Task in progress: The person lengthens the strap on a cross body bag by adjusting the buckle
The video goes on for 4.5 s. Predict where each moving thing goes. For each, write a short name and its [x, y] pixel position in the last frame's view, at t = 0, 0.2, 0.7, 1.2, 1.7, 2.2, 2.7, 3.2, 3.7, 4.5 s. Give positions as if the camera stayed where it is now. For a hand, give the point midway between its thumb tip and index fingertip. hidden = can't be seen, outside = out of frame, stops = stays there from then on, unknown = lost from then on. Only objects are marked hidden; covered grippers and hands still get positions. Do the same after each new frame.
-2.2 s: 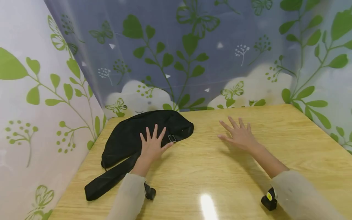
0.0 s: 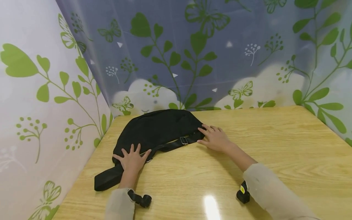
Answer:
black crossbody bag: [157, 131] [162, 130] [174, 129] [182, 129] [181, 129] [185, 128] [195, 128] [206, 127] [212, 127] [213, 127]
right hand: [197, 134] [202, 135] [213, 137] [221, 139] [213, 138] [216, 140] [226, 141] [237, 141] [244, 141] [238, 144]

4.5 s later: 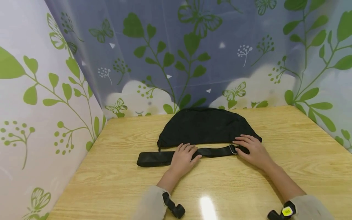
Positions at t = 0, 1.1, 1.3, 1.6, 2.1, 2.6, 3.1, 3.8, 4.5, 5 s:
left hand: [198, 150] [225, 145] [225, 144] [223, 143] stops

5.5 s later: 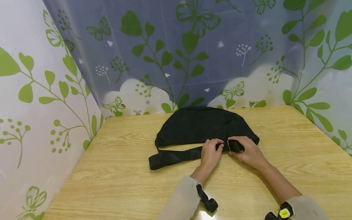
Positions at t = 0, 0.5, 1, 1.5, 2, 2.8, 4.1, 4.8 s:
left hand: [221, 141] [220, 141] [222, 142] [221, 142] [227, 146] [227, 144] [229, 144] [227, 142]
right hand: [227, 145] [227, 145] [228, 144] [230, 144] [230, 144] [231, 142] stops

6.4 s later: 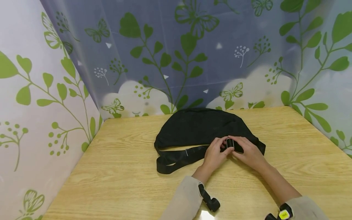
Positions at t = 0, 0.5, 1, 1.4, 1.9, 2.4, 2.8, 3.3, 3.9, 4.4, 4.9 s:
left hand: [228, 140] [219, 140] [222, 140] [220, 140] [220, 140] [221, 140] [220, 140] [220, 140] [221, 140] [222, 142] [225, 145]

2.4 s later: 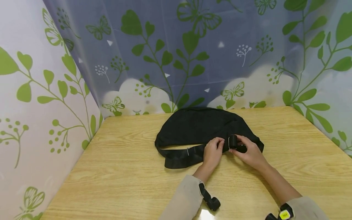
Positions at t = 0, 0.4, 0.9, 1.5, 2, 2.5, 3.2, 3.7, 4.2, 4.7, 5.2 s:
left hand: [222, 139] [221, 139] [220, 139] [222, 139] [223, 141] [226, 145] [227, 143] [222, 136] [229, 143] [227, 140] [225, 138]

